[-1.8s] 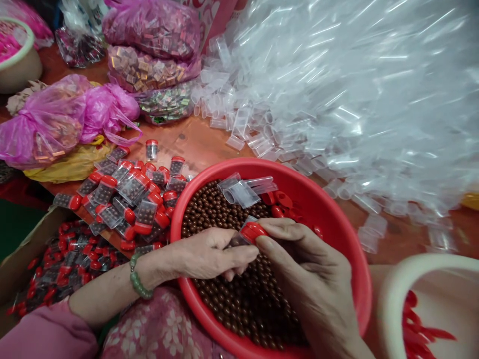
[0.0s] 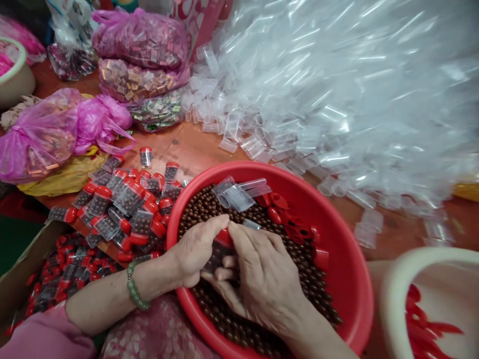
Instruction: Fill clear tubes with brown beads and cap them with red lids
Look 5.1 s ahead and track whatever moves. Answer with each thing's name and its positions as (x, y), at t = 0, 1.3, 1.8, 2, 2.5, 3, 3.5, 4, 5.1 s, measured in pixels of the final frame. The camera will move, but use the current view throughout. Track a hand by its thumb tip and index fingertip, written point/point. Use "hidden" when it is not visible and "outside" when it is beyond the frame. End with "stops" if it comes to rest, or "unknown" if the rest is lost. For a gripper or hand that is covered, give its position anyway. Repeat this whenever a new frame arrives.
clear plastic tube: (216, 256) (115, 198) stops
red lid: (223, 236) (128, 193) stops
clear plastic tube: hidden hidden (224, 255) (235, 265) (242, 256) (241, 254) (240, 254) (233, 241) (231, 242)
left hand: (227, 215)/(234, 246) (246, 201)/(245, 202) (212, 262)/(238, 251) (235, 271)/(256, 269) (252, 267)/(259, 264) (261, 273)/(265, 269) (260, 269)/(259, 264) (270, 258)/(247, 247) (245, 257)/(244, 253)
right hand: (212, 265)/(224, 223) (250, 248)/(243, 240) (234, 279)/(229, 258) (259, 283)/(231, 262) (264, 200)/(265, 199) (271, 233)/(271, 241) (263, 258)/(245, 254) (290, 240)/(289, 233) (276, 239)/(270, 222)

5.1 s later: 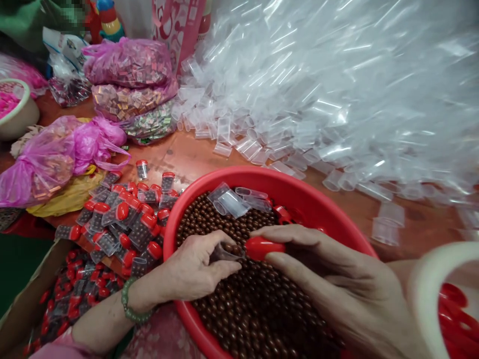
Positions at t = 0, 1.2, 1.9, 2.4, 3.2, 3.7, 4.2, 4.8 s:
clear plastic tube: (228, 253) (227, 254) (219, 244) (215, 260) hidden hidden hidden hidden
red lid: (263, 248) (235, 242) (224, 231) (222, 239) hidden hidden hidden hidden
clear plastic tube: hidden hidden hidden hidden (231, 206) (237, 225) (254, 237) (249, 240)
left hand: (242, 269)/(242, 264) (257, 276)/(253, 264) (246, 254)/(235, 261) (216, 220)/(239, 267) (132, 200)/(127, 198) (207, 232)/(212, 223) (211, 236)/(212, 237) (212, 236)/(212, 237)
right hand: (269, 250)/(261, 232) (236, 249)/(242, 245) (209, 264)/(222, 222) (210, 260)/(212, 237) (232, 213)/(218, 197) (240, 234)/(229, 219) (255, 244)/(240, 232) (231, 244)/(238, 231)

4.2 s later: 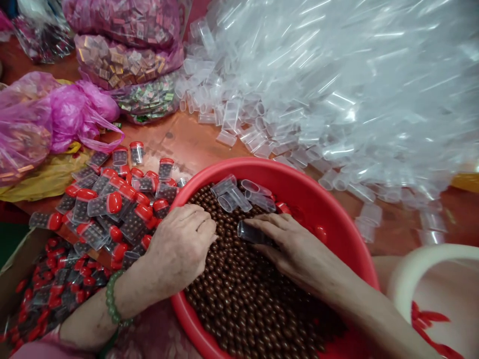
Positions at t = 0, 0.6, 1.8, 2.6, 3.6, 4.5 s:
clear plastic tube: (253, 232) (249, 235) (239, 271) (248, 256) (237, 253) (240, 249)
red lid: hidden hidden hidden (315, 261) (261, 262) (276, 258)
left hand: (214, 233)/(213, 233) (216, 233)/(214, 234) (236, 273)/(249, 262) (263, 279)/(261, 266) (251, 266)/(247, 261) (285, 268)/(250, 247)
right hand: (253, 239)/(238, 227) (230, 239)/(237, 225) (256, 255)/(245, 256) (338, 249)/(310, 225) (271, 264)/(237, 254) (271, 262)/(270, 250)

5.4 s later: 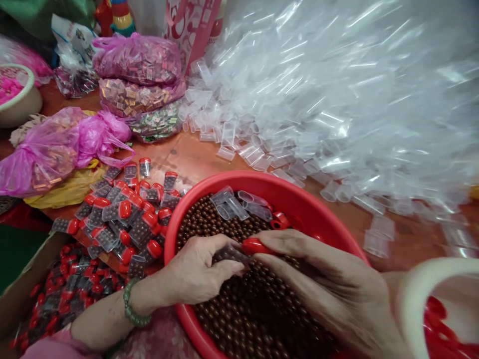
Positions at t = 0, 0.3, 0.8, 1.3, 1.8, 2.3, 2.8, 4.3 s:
clear plastic tube: (231, 256) (233, 251) (226, 251) (226, 253) (226, 253) (220, 255) (220, 254) (198, 268)
red lid: (256, 246) (275, 246) (241, 241) (233, 243) (234, 243) (226, 244) (226, 243) (204, 254)
left hand: (244, 267)/(248, 267) (245, 265)/(251, 259) (241, 262)/(244, 260) (239, 266)/(236, 264) (241, 265)/(246, 264) (257, 274)/(254, 265) (257, 270)/(241, 271) (196, 235)/(209, 260)
right hand: (260, 257)/(257, 248) (277, 256)/(278, 245) (242, 246)/(246, 239) (237, 251)/(236, 243) (239, 248)/(241, 244) (215, 273)/(229, 239) (212, 265)/(222, 234) (214, 271)/(211, 237)

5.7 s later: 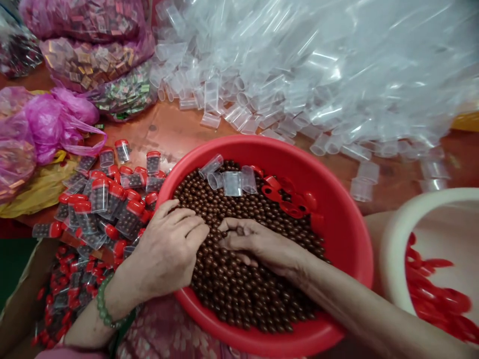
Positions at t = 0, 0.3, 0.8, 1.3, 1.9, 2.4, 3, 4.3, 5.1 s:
clear plastic tube: (234, 237) (227, 254) (225, 241) (226, 242) (228, 239) (220, 237) (210, 237) (211, 242) (202, 247)
red lid: hidden hidden (293, 181) (293, 194) (271, 243) (257, 217) (213, 231) (222, 236) (202, 233)
left hand: (195, 241)/(212, 232) (214, 254)/(227, 233) (228, 248)/(240, 239) (238, 248)/(242, 240) (235, 245)/(242, 239) (241, 247)/(241, 235) (233, 245)/(233, 240) (243, 249)/(240, 243) (254, 256)/(247, 246)
right hand: (218, 246)/(221, 239) (218, 237)/(220, 239) (271, 202)/(260, 201) (272, 197)/(261, 186) (268, 243)/(256, 242) (253, 220)/(243, 203) (229, 232)/(220, 230) (234, 237)/(224, 223) (203, 254)/(202, 215)

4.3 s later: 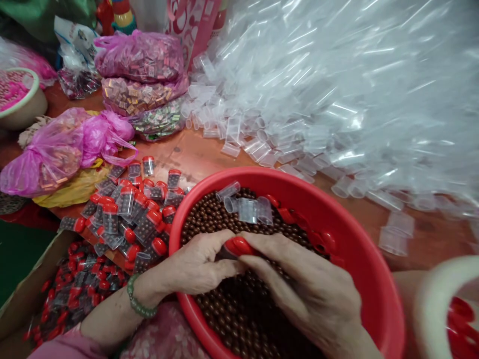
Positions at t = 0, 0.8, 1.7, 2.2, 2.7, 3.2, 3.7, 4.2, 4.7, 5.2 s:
clear plastic tube: (228, 253) (220, 255) (117, 203) stops
red lid: (239, 246) (222, 242) (128, 191) stops
clear plastic tube: hidden hidden (226, 209) (263, 235) (248, 265) (249, 291) (238, 255) (236, 261) (236, 262) (240, 259)
red lid: hidden hidden hidden hidden hidden hidden (275, 199) (316, 225) (289, 257) (273, 249)
left hand: (257, 269)/(254, 264) (267, 273)/(260, 267) (202, 231)/(212, 214) (201, 231)/(213, 216) (214, 246)/(220, 236) (234, 288)/(243, 296) (250, 270)/(250, 254) (257, 282)/(253, 269) (256, 272)/(249, 270) (279, 279)/(260, 262)
right hand: (248, 256)/(240, 240) (216, 268)/(221, 229) (227, 217)/(223, 208) (246, 245)/(246, 232) (234, 271)/(246, 274) (229, 266)/(235, 286) (284, 214)/(275, 208) (318, 232)/(297, 230) (287, 258)/(272, 236) (270, 245)/(276, 224)

